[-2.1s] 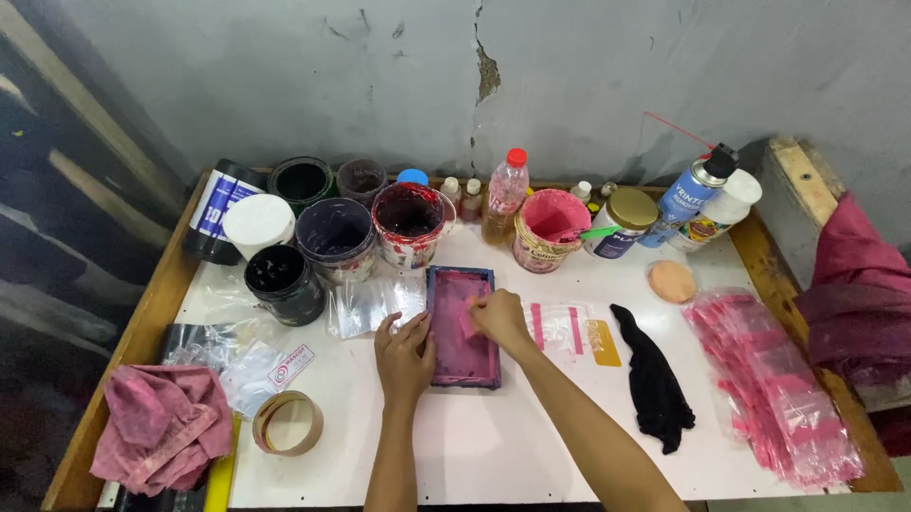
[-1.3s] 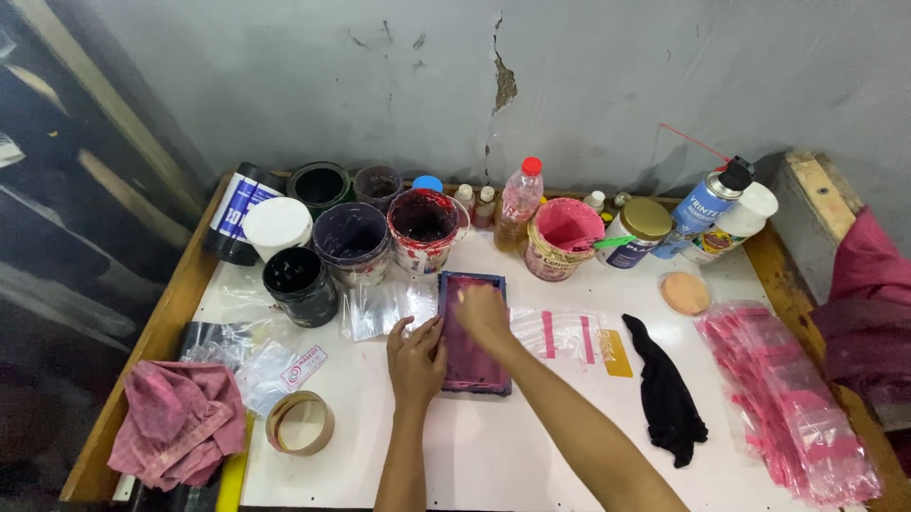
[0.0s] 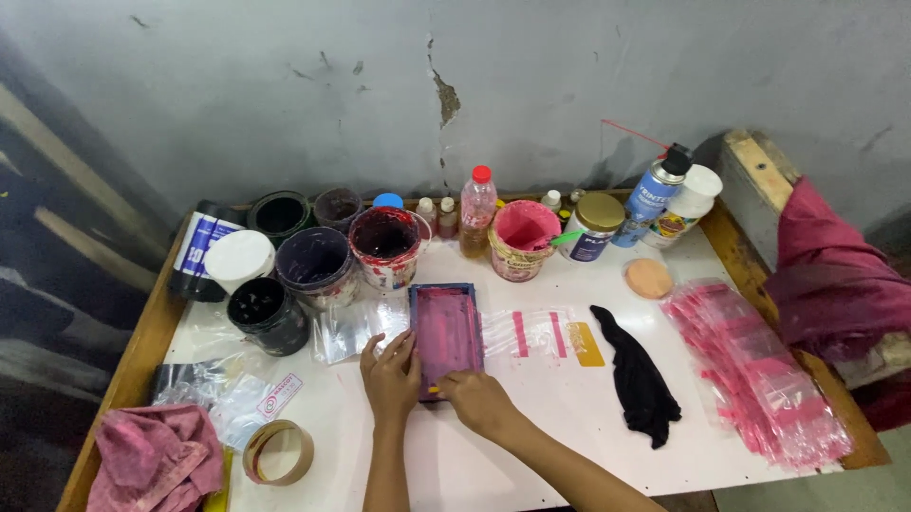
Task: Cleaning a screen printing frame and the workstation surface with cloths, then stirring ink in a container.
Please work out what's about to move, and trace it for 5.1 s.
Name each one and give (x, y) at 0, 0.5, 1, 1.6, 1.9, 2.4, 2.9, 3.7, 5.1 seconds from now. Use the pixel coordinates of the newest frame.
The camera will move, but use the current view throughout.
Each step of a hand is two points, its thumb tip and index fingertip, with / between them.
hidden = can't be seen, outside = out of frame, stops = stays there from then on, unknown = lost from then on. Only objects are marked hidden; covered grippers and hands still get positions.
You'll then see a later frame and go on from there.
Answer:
blue screen printing frame with pink mesh: (447, 338) (446, 343) (445, 343) (444, 341) (443, 341) (439, 336) (427, 347) (291, 431) (281, 428)
yellow squeegee: (437, 390) (442, 391) (442, 391) (442, 391) (442, 391) (442, 391) (422, 412) (300, 505) (280, 509)
left hand: (414, 353)/(412, 333) (413, 353)/(404, 350) (417, 358)/(409, 355) (415, 358)/(405, 351) (414, 357)/(403, 350) (410, 356)/(401, 348) (394, 370)/(385, 363) (253, 466)/(241, 465) (429, 343)/(420, 336)
right hand: (457, 395)/(443, 391) (558, 348)/(574, 325) (556, 351)/(570, 329) (557, 351)/(570, 330) (557, 351)/(570, 331) (557, 351)/(570, 330) (529, 380)/(538, 349) (329, 508)/(338, 438) (588, 328)/(591, 318)

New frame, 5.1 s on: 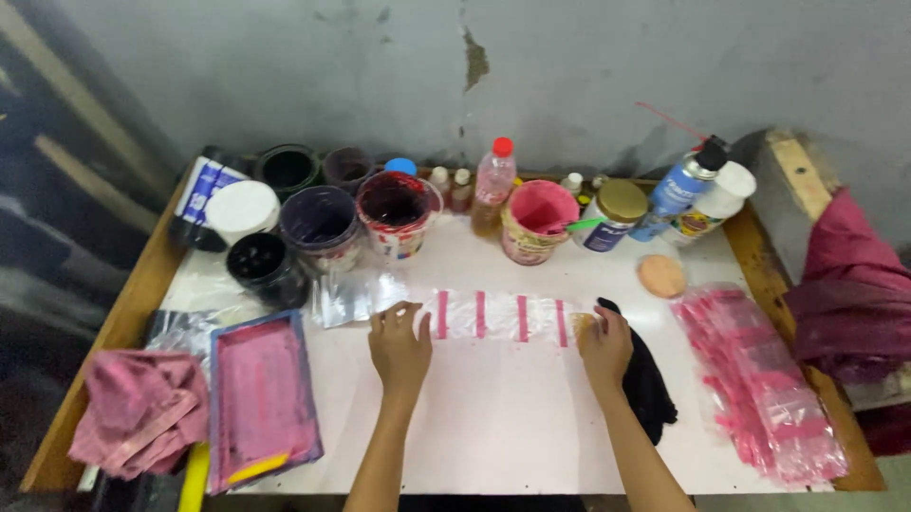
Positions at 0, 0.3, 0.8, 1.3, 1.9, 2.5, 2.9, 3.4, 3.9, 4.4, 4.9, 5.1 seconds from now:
clear plastic strip with pink stripes: (501, 317) (501, 317) (502, 316) (500, 314) (503, 307) (524, 314) (682, 347) (762, 364) (751, 367) (760, 379) stops
black cloth: (645, 380) (645, 380) (645, 380) (645, 380) (645, 380) (645, 380) (645, 380) (645, 380) (645, 380) (645, 380) (594, 306) (503, 321)
left hand: (427, 317)/(419, 309) (419, 295)/(411, 290) (422, 298)/(415, 297) (423, 296)/(421, 302) (418, 297)/(416, 289) (436, 304)/(432, 284) (614, 275)/(616, 259) (734, 273)/(739, 265) (732, 273)/(744, 270) (646, 295)/(649, 278) (426, 303)/(424, 292) (437, 302)/(436, 291)
right hand: (591, 319)/(596, 309) (578, 299)/(584, 295) (575, 302)/(580, 297) (576, 299)/(577, 300) (587, 296)/(585, 298) (617, 315)/(614, 316) (789, 409)/(781, 413) (851, 462)/(835, 460) (850, 469)/(837, 463) (703, 392)/(706, 380) (567, 302)/(583, 281) (472, 321)/(494, 298)

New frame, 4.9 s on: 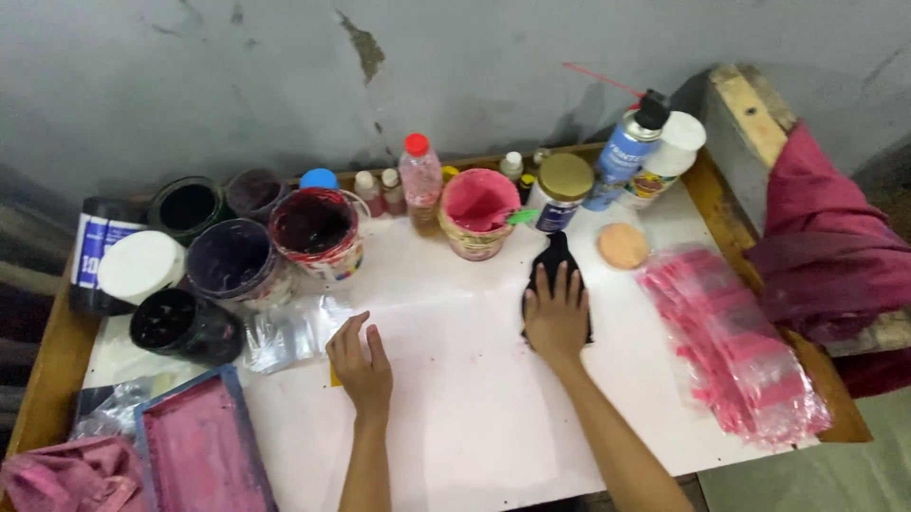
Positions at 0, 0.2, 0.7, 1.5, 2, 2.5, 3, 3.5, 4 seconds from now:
black cloth: (557, 292) (464, 325) (554, 313) (457, 356) (449, 407) (406, 396) (421, 347) (525, 295) (572, 319)
left hand: (371, 328)/(368, 316) (382, 326)/(381, 313) (364, 335)/(389, 316) (354, 337)/(378, 324) (436, 368)/(426, 347) (356, 381)/(334, 367) (316, 400)/(313, 378) (321, 396)/(318, 377) (324, 393)/(320, 375)
right hand: (528, 293)/(541, 267) (430, 332)/(450, 303) (522, 315)/(546, 287) (421, 374)/(432, 333) (441, 401)/(431, 396) (384, 430)/(374, 397) (392, 377)/(407, 337) (498, 300)/(507, 266) (548, 321)/(566, 295)

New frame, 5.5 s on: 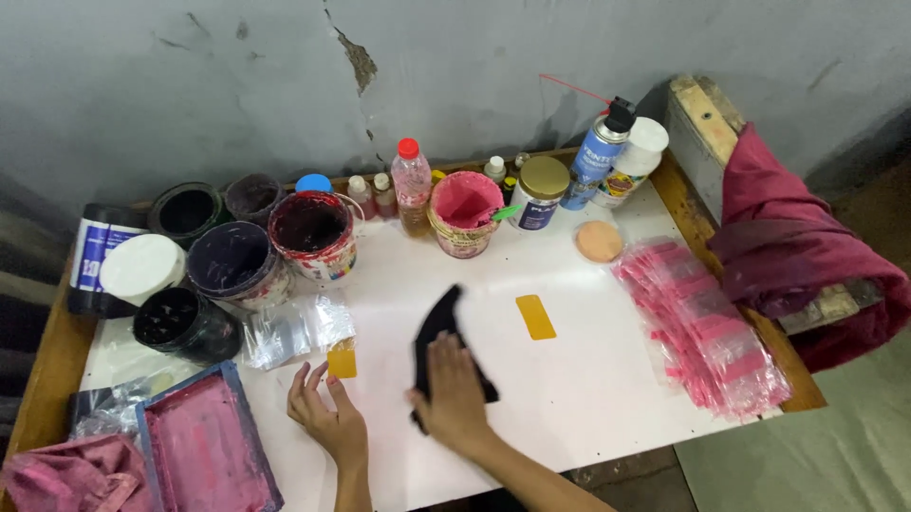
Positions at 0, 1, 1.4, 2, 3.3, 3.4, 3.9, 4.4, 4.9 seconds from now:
black cloth: (448, 356) (489, 353) (415, 354) (446, 328) (408, 265) (416, 256) (407, 259) (406, 252) (521, 282)
left hand: (330, 379)/(323, 366) (331, 381)/(325, 369) (330, 380)/(326, 367) (366, 340)/(339, 325) (330, 329)/(325, 324) (351, 336)/(330, 320) (358, 320)/(338, 313) (354, 318)/(346, 314) (371, 320)/(364, 315)
right hand: (409, 390)/(433, 345) (471, 356)/(488, 316) (388, 380)/(376, 356) (421, 337)/(413, 312) (407, 276)/(376, 258) (410, 267)/(386, 247) (384, 264)/(381, 238) (376, 252)/(375, 233) (492, 291)/(492, 266)

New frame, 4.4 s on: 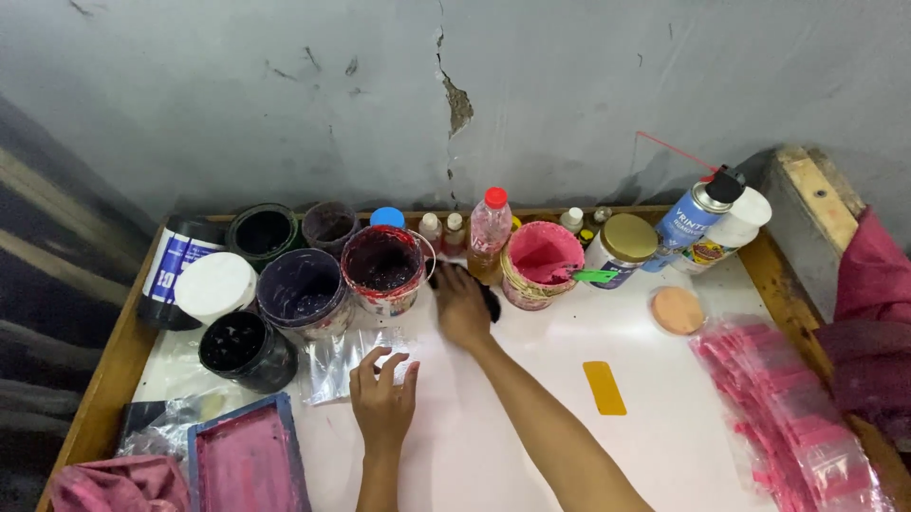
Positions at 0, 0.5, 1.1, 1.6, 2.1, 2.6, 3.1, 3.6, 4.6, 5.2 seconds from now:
black cloth: (465, 293) (587, 343) (585, 387) (627, 402) (531, 371) (579, 362) (469, 320) (591, 346) (549, 409) (455, 331)
left hand: (412, 362)/(403, 356) (429, 367)/(422, 361) (432, 369)/(426, 364) (439, 373)/(432, 369) (441, 376)/(434, 369) (435, 375)/(431, 366) (431, 373)/(427, 362) (430, 372)/(428, 365) (430, 368)/(424, 364) (389, 357)/(387, 351)
right hand: (436, 290)/(436, 269) (554, 348)/(555, 320) (551, 394)/(554, 365) (584, 401)/(599, 372) (478, 385)/(501, 347) (542, 361)/(547, 331) (436, 326)/(434, 299) (556, 340)/(575, 313) (503, 420)/(524, 382) (414, 346)/(425, 314)

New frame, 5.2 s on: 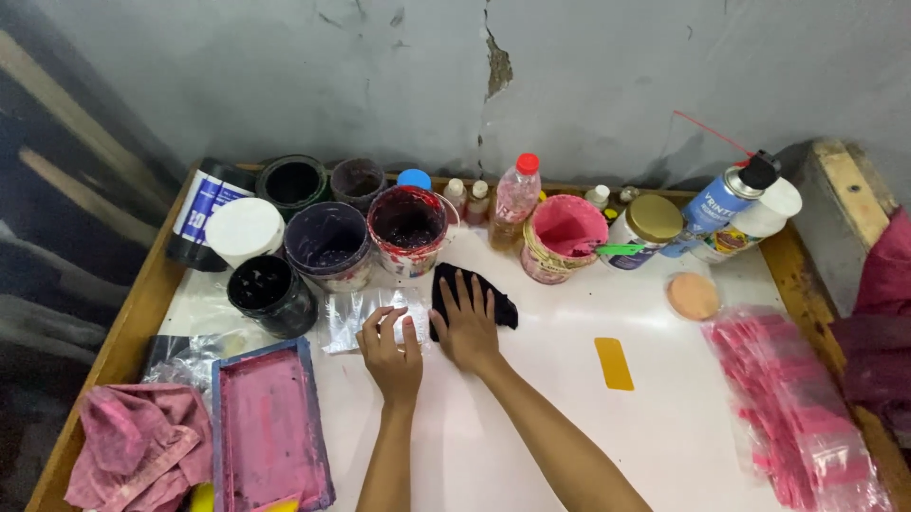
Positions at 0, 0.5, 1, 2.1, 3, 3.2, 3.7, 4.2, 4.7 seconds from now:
black cloth: (471, 300) (550, 335) (575, 364) (623, 329) (572, 279) (533, 298) (590, 335) (617, 357) (617, 357)
tub of pink ink: (564, 238) (564, 238) (564, 238) (564, 238) (485, 323) (486, 329) (511, 334) (524, 357) (525, 364)
green-handled spatula: (609, 249) (609, 249) (609, 249) (609, 249) (519, 356) (520, 372) (550, 379) (573, 400) (570, 417)
left hand: (408, 317)/(406, 312) (419, 319)/(415, 316) (432, 322)/(426, 319) (577, 305)/(513, 256) (522, 358)/(452, 308) (523, 364)/(451, 313) (534, 367)/(477, 318) (531, 373)/(491, 324) (523, 376)/(490, 334)
right hand: (430, 311)/(442, 282) (510, 336)/(531, 310) (546, 361)/(550, 337) (590, 316)/(605, 297) (534, 278)/(548, 251) (491, 322)/(488, 288) (589, 361)/(589, 320) (571, 412)/(567, 399) (604, 419)/(576, 413)

